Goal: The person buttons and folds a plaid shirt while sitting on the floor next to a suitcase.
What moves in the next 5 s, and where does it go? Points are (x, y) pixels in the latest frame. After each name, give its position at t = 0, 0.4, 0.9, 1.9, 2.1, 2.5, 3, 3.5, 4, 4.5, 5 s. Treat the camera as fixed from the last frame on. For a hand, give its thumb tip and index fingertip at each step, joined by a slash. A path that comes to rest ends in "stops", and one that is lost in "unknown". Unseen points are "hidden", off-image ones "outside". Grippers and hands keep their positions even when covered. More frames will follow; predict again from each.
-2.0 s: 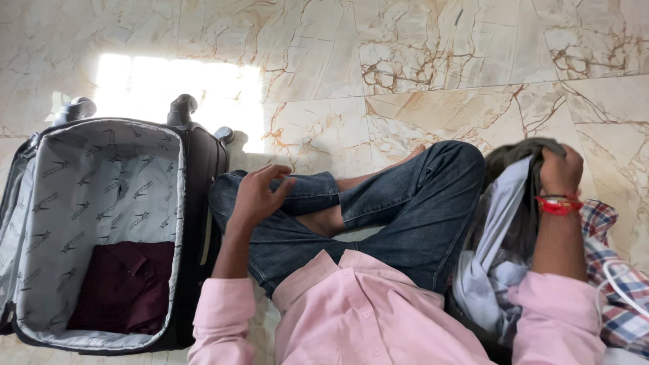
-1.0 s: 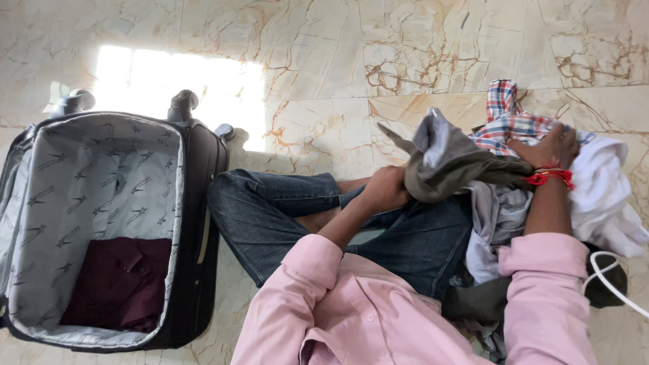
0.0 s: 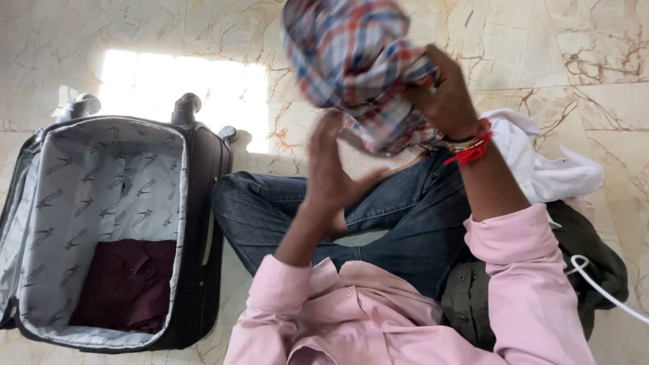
red, blue and white plaid shirt: (357, 71) (322, 139) (319, 143) (308, 141) (304, 159) (318, 134) (319, 151) (320, 146) (338, 138) (353, 129) (330, 140)
white garment: (537, 162) (530, 162) (534, 221) (534, 261) stops
left hand: (379, 171)/(342, 124) (308, 153)/(289, 153) (291, 143)/(285, 147) (269, 135)/(276, 139) (244, 138)/(257, 139) (230, 113)/(238, 115) (270, 140)/(272, 150) (309, 145)/(307, 155) (319, 161)/(311, 156) (325, 163)/(315, 138) (310, 87)/(319, 89)
right hand: (394, 88)/(397, 65) (444, 142)/(468, 115) (477, 230)/(474, 222) (358, 146)/(354, 119) (358, 154)/(354, 130) (433, 69)/(431, 61) (466, 89)/(471, 74) (333, 155)/(332, 110) (358, 115)/(362, 126) (393, 91)/(385, 98) (344, 164)/(342, 168)

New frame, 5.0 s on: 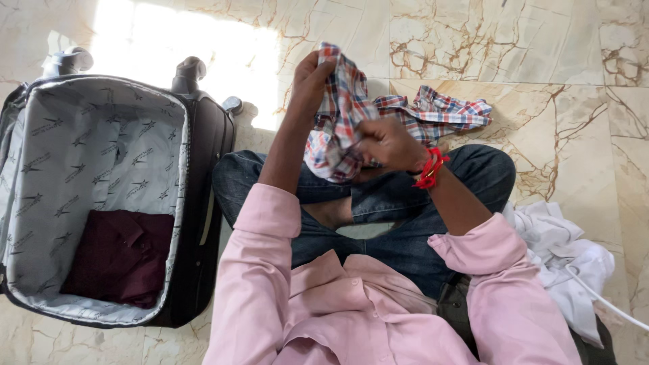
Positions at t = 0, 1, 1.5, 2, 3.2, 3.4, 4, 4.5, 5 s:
red, blue and white plaid shirt: (350, 117) (329, 226) (336, 124) outside (348, 54) (348, 57) (351, 58) (350, 60) (348, 53)
left hand: (330, 57)/(339, 60) (189, 340)/(185, 324) (247, 31)/(243, 38) outside (332, 133)/(326, 114) (322, 131)/(311, 111) (331, 139)/(325, 134) (316, 129)/(314, 126) (336, 137)/(332, 136)
right hand: (361, 143)/(358, 147) (460, 293)/(465, 277) (416, 30)/(420, 40) (455, 19)/(448, 20) (372, 117)/(376, 103) (369, 129)/(384, 117) (363, 139)/(367, 137) (386, 118)/(382, 112) (347, 153)/(344, 149)

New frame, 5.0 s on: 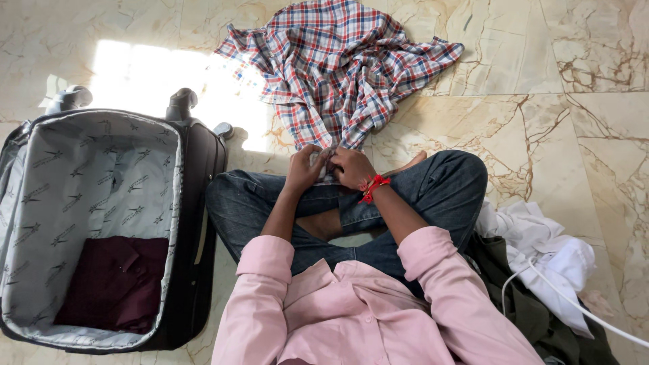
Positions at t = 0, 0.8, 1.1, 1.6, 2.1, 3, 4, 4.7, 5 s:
left hand: (325, 153)/(321, 152) (327, 158)/(330, 158) (332, 156)/(331, 157) (334, 161)/(332, 156) (332, 158)/(330, 155) (333, 159)/(331, 157) (326, 157)/(330, 157) (330, 163)/(332, 166) (329, 161)/(331, 164)
right hand: (336, 169)/(333, 165) (335, 159)/(330, 156) (338, 157)/(337, 150) (339, 160)/(336, 146) (336, 158)/(334, 149) (335, 159)/(336, 153) (335, 157)/(336, 152) (337, 166)/(336, 161) (339, 166)/(335, 159)

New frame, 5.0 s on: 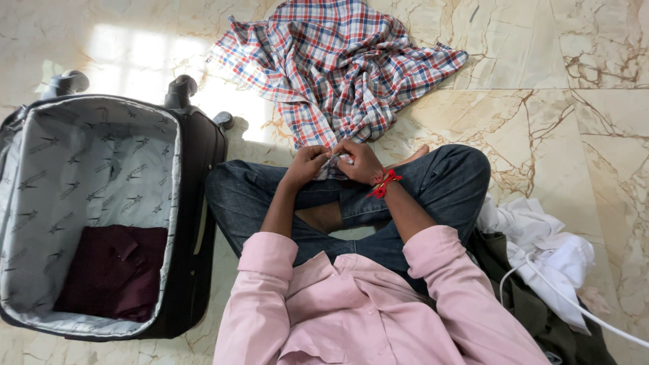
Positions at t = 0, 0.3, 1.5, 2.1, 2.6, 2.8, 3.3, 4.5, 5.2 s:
red, blue and white plaid shirt: (333, 73) (337, 70) (330, 69) (334, 65) (337, 48) (339, 42) (337, 32) (324, 75) (335, 176)
left hand: (329, 156)/(331, 159) (335, 153)/(323, 135) (319, 161)/(310, 153) (301, 138)/(292, 134) (310, 110)/(296, 97) (324, 116)/(305, 105) (296, 101)/(294, 96) (171, 37)/(161, 60) (237, 222)/(232, 207)
right hand: (339, 161)/(335, 153) (344, 153)/(344, 133) (347, 151)/(347, 140) (361, 146)/(361, 137) (373, 103)/(377, 95) (370, 118)/(383, 105) (439, 50)/(444, 42) (457, 52)/(479, 39) (395, 249)/(396, 221)

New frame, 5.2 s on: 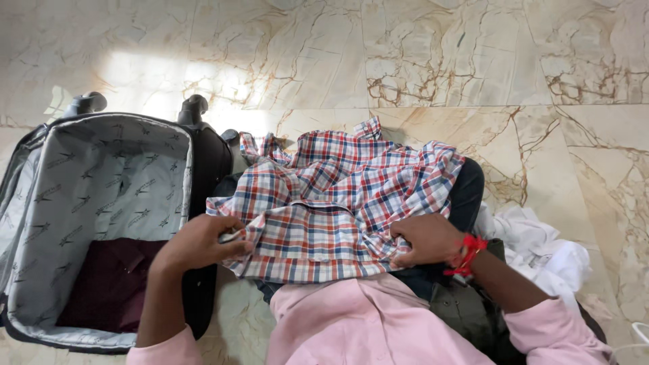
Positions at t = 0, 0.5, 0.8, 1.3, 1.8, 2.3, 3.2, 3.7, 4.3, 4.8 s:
red, blue and white plaid shirt: (340, 198) (334, 187) (338, 184) (324, 178) (328, 94) (333, 10) (324, 76) (329, 101) (330, 96) (327, 100)
left hand: (248, 244)/(242, 230) (219, 195)/(214, 188) (214, 186)/(211, 182) (172, 164)/(169, 163) (197, 34)/(197, 40) (190, 35)/(194, 37) (236, 136)/(239, 134) (294, 195)/(285, 176) (298, 169)/(298, 169) (294, 172)/(289, 173)
right hand: (399, 266)/(399, 238) (446, 176)/(437, 175) (466, 161)/(455, 158) (430, 192)/(420, 176) (444, 42)/(444, 49) (484, 28)/(482, 24) (432, 112)/(426, 113) (373, 194)/(358, 171) (357, 191)/(350, 174) (362, 167)/(356, 170)

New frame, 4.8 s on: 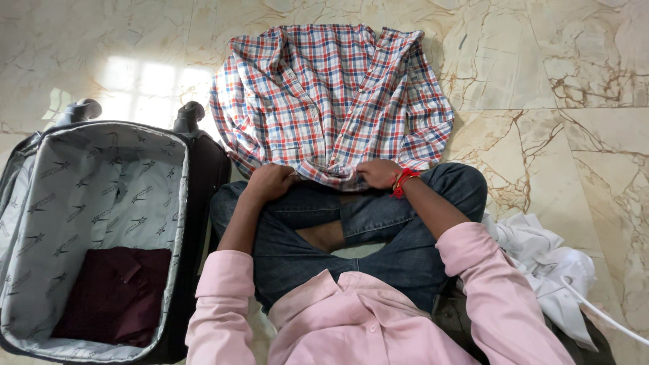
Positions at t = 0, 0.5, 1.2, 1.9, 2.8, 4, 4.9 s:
red, blue and white plaid shirt: (330, 106) (329, 125) (331, 120) stops
left hand: (296, 178)/(291, 180) (310, 187)/(298, 191) (330, 186)/(322, 187) (339, 187)/(325, 184) (330, 167)/(328, 170) (338, 164)/(336, 167) (340, 168)/(336, 168)
right hand: (365, 173)/(359, 176) (370, 215)/(365, 214) (340, 189)/(342, 187) (343, 188)/(341, 186) (346, 181)/(356, 183) (341, 163)/(343, 160) (341, 165)/(343, 161)

